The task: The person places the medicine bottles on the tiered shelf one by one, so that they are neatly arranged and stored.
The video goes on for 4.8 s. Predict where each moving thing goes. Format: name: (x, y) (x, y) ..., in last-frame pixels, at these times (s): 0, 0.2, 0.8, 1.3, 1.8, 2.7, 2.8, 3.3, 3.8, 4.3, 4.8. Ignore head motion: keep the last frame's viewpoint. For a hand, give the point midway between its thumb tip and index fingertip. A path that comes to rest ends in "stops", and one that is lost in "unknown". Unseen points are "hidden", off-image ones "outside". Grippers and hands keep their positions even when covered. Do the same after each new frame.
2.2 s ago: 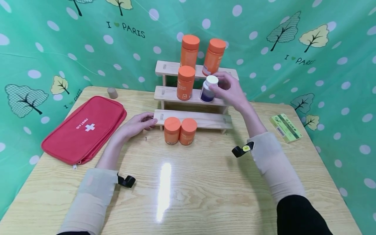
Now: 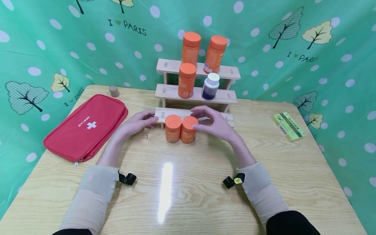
orange medicine bottle: (189, 130) (189, 130) (188, 130) (189, 130) (190, 131) (204, 118) (205, 116) (209, 110) stops
right hand: (190, 118) (188, 121) (186, 124) (186, 125) (186, 125) (204, 108) (205, 106) (209, 100) stops

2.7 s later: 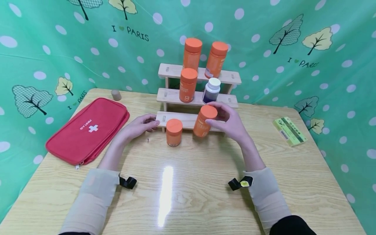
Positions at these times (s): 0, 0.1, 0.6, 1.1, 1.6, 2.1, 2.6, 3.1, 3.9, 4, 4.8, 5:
orange medicine bottle: (204, 121) (206, 120) (210, 114) stops
right hand: (205, 112) (206, 110) (210, 104) (209, 105) (209, 105) (208, 105) (209, 106) (210, 105) (227, 96) (222, 96) (176, 110) (174, 113)

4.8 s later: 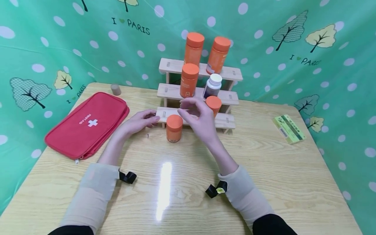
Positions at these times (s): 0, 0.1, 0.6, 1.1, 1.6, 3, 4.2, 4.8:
orange medicine bottle: (174, 129) (174, 129) (174, 129) (174, 128) (175, 128) (183, 104) (184, 108) (185, 108)
right hand: (177, 106) (175, 109) (170, 120) (170, 123) (171, 122) (180, 95) (180, 102) (181, 101)

